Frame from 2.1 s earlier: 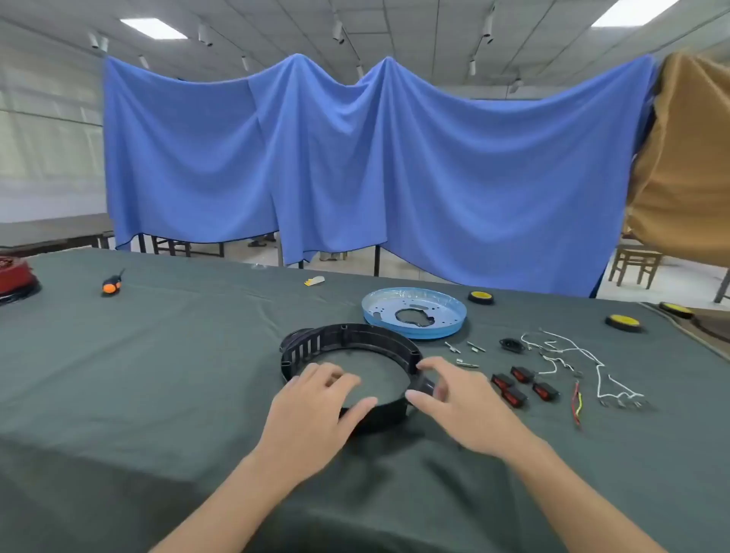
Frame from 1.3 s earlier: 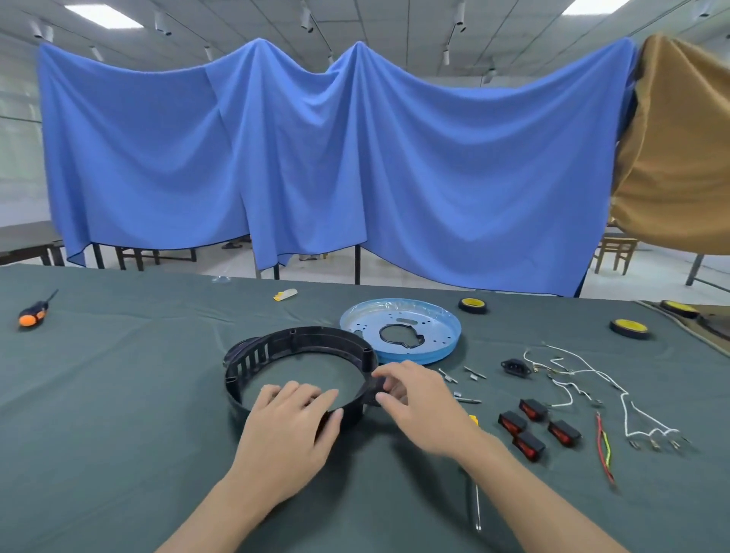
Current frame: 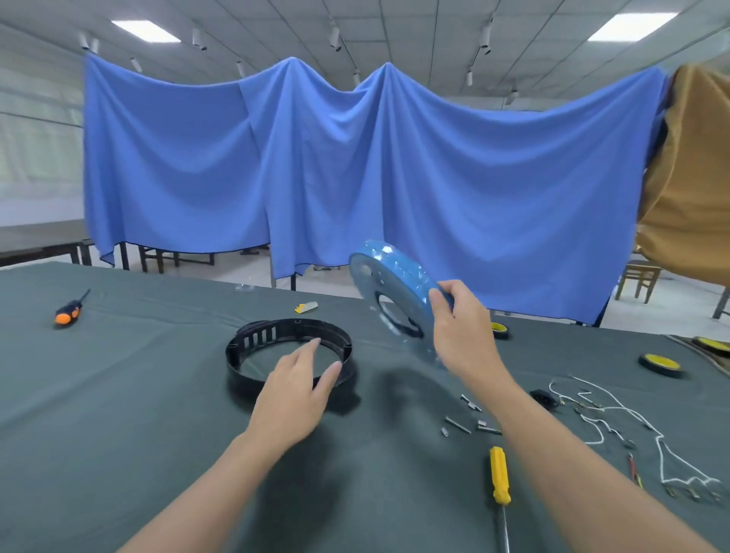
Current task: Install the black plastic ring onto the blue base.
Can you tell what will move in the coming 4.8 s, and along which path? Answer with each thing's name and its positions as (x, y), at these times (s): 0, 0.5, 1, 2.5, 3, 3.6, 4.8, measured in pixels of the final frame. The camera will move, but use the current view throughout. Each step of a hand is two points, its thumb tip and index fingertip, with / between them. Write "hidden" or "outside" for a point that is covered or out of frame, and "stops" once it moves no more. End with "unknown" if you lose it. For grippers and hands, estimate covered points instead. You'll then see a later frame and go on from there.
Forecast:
black plastic ring: (290, 357) (290, 357) (290, 357) (287, 350) (285, 328) (325, 311) (352, 335)
round blue base: (399, 302) (374, 388) (362, 499) (346, 449) stops
left hand: (334, 360)/(315, 334) (285, 339)/(294, 338) (272, 447)/(265, 468) (251, 366)/(238, 385) (245, 344)/(241, 350) (237, 288)/(245, 311) (255, 327)/(269, 332)
right hand: (434, 289)/(426, 297) (458, 352)/(436, 352) (414, 439)/(424, 446) (356, 363)/(363, 365) (357, 331)/(340, 310) (401, 308)/(405, 322) (436, 347)/(421, 356)

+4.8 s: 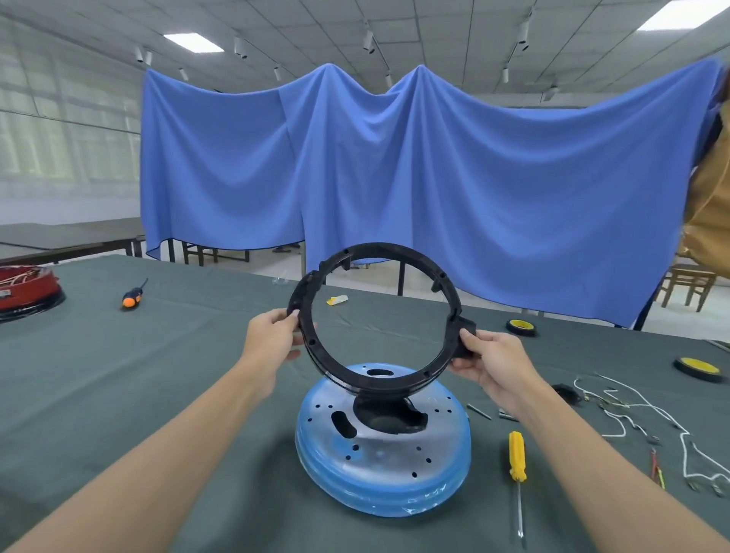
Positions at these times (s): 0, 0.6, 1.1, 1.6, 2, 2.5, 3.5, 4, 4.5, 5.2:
black plastic ring: (381, 319) (384, 375) (387, 415) (375, 404) (380, 389) (375, 384) (377, 363) (371, 353) (370, 375) (365, 382)
left hand: (295, 310)/(307, 315) (303, 364)/(307, 379) (303, 393)/(297, 418) (297, 386)/(296, 401) (302, 374)/(302, 378) (294, 370)/(300, 377) (295, 361)/(297, 364) (288, 351)/(305, 347) (304, 334)/(327, 356) (310, 349)/(304, 363)
right hand: (459, 335)/(444, 343) (472, 375)/(460, 378) (483, 419)/(467, 424) (465, 406)/(454, 416) (464, 391)/(452, 391) (463, 385)/(445, 376) (469, 366)/(454, 358) (455, 356)/(446, 350) (453, 398)/(447, 372) (426, 364)/(422, 361)

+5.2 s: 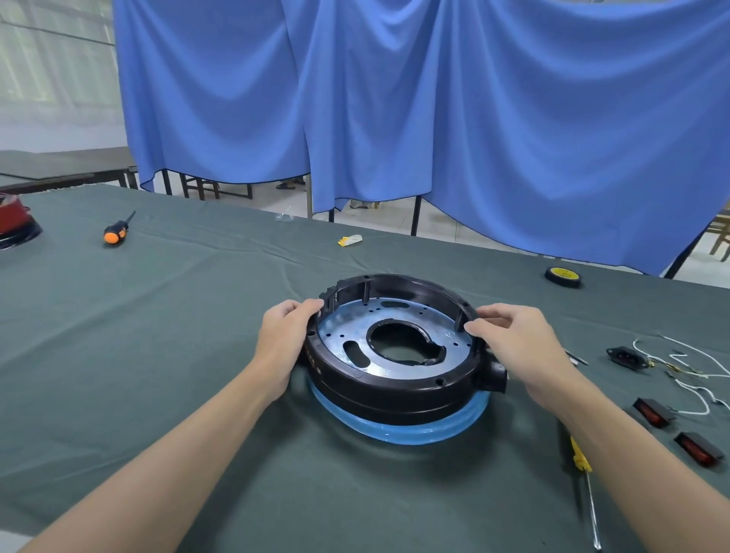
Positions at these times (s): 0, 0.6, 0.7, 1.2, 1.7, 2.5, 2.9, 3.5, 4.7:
black plastic ring: (397, 348) (401, 344) (400, 344) (401, 342) (402, 342) (414, 358) (415, 352) (417, 359) (386, 350)
left hand: (323, 301)/(316, 315) (336, 288)/(350, 301) (335, 290)/(349, 303) (339, 298)/(344, 306) (336, 296)/(344, 304) (360, 275)/(347, 284) (362, 312)/(368, 272) (376, 313)/(371, 277) (492, 322)/(462, 281)
right hand: (466, 323)/(462, 318) (474, 326)/(471, 311) (473, 326)/(472, 308) (471, 310)/(451, 306) (475, 308)/(465, 315) (471, 322)/(472, 317) (485, 314)/(468, 301) (481, 324)/(468, 304) (519, 354)/(512, 355)

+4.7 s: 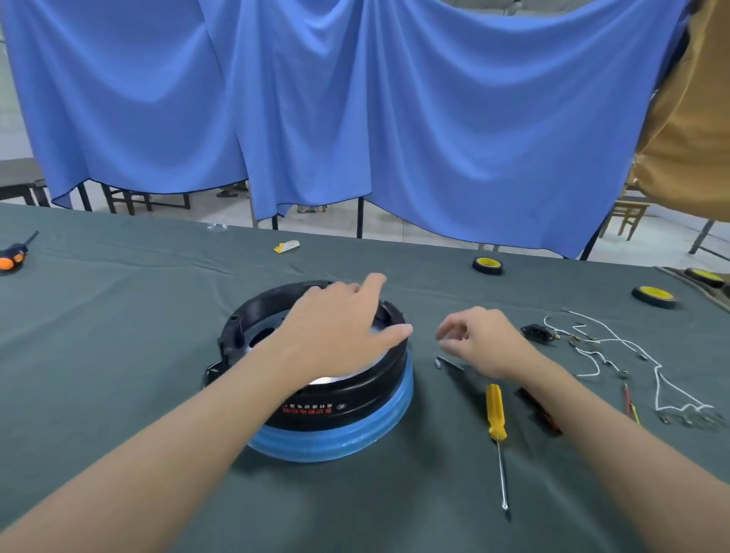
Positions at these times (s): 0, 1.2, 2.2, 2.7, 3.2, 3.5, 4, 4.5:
short metal screw: (438, 363) (400, 323) (398, 326) (397, 321) (398, 327) (397, 329) hidden hidden
left hand: (407, 315)/(381, 279) (413, 361)/(396, 309) (411, 357)/(393, 317) (414, 361)/(393, 315) (409, 358)/(375, 365) (411, 358)/(375, 364) (410, 353)/(383, 342) (419, 384)/(402, 322)
right hand: (442, 342)/(437, 343) (408, 322)/(398, 323) (404, 324)/(398, 328) (410, 325)/(397, 320) (407, 320)/(395, 329) (405, 325)/(394, 327) (400, 328)/(416, 321) (412, 326)/(415, 340)

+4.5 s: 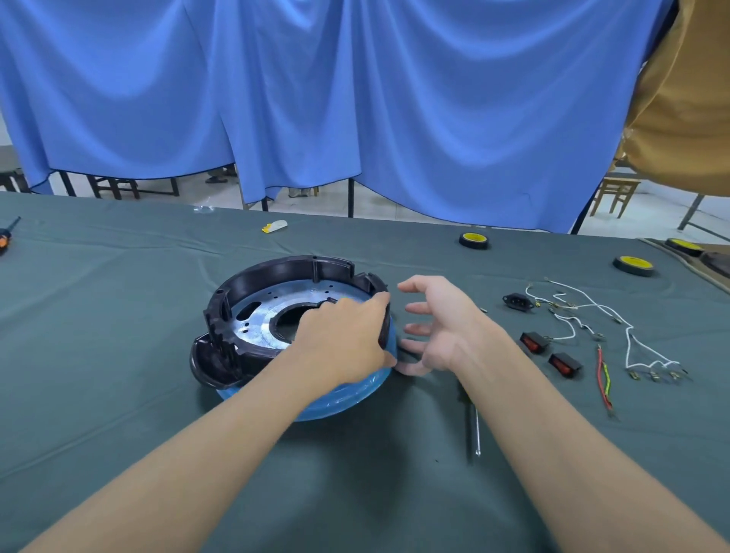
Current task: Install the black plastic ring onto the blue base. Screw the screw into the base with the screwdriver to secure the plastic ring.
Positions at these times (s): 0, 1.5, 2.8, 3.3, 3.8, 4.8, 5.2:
black plastic ring: (293, 323) (279, 305) (263, 229) (262, 353) (291, 384) (302, 393) (309, 397)
round blue base: (302, 342) (298, 321) (309, 237) (308, 281) (311, 313) (308, 322) (315, 323)
long metal screw: hidden hidden hidden hidden hidden (431, 335) (356, 240)
left hand: (401, 349)/(384, 292) (382, 329)/(370, 239) (334, 165)/(270, 116) (230, 212)/(212, 214) (222, 280)/(231, 272) (225, 302)/(237, 293) (232, 301)/(240, 289)
right hand: (394, 294)/(398, 309) (384, 309)/(379, 305) (322, 114)/(309, 128) (256, 218)/(232, 217) (240, 295)/(239, 299) (426, 322)/(417, 327) (359, 220)/(350, 229)

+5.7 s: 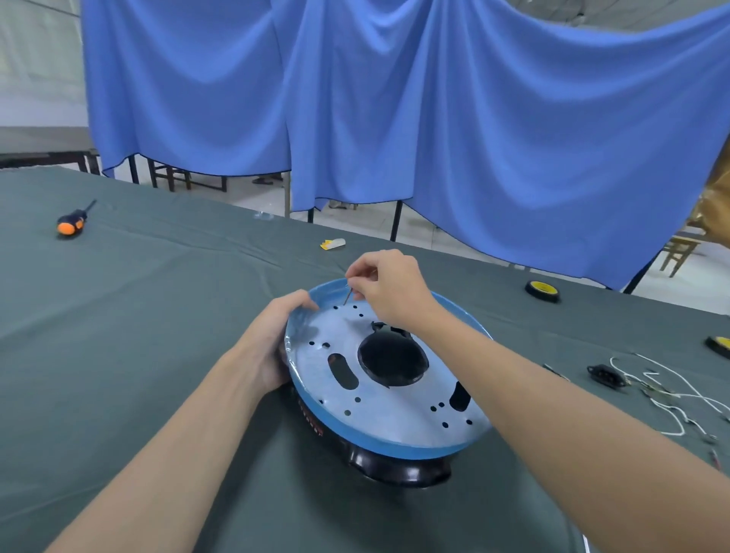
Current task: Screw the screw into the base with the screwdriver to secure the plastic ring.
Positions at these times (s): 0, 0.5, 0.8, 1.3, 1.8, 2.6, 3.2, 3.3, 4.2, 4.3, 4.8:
black plastic ring: (371, 452) (372, 458) (373, 457) (374, 462) (374, 464) (375, 461) (375, 467) (377, 467) (398, 423) (400, 429) (407, 438)
round blue base: (390, 365) (395, 367) (395, 368) (395, 370) (396, 371) (397, 369) (395, 374) (396, 375) (402, 354) (403, 358) (410, 367)
yellow screwdriver: (584, 540) (584, 540) (584, 540) (584, 540) (584, 540) (584, 540) (584, 540) (584, 540) (605, 518) (606, 521) (626, 444)
long metal screw: (348, 296) (341, 299) (337, 304) (336, 308) (335, 311) (335, 312) (320, 339) stops
left hand: (325, 314)/(332, 312) (327, 307)/(333, 312) (328, 305)/(338, 311) (321, 292)/(332, 311) (321, 293)/(328, 313) (320, 294)/(326, 311) (316, 296)/(311, 312) (315, 300)/(303, 318) (315, 334)/(290, 344) (316, 341)/(294, 352) (324, 368)/(294, 363)
right hand: (357, 280)/(349, 286) (346, 283)/(338, 287) (344, 298)/(337, 298) (342, 300)/(331, 304) (337, 303)/(339, 309) (339, 304)/(342, 310) (332, 291)/(346, 299) (352, 287)/(366, 300) (558, 405)/(571, 409) (564, 424)/(566, 424) (580, 354)/(583, 366)

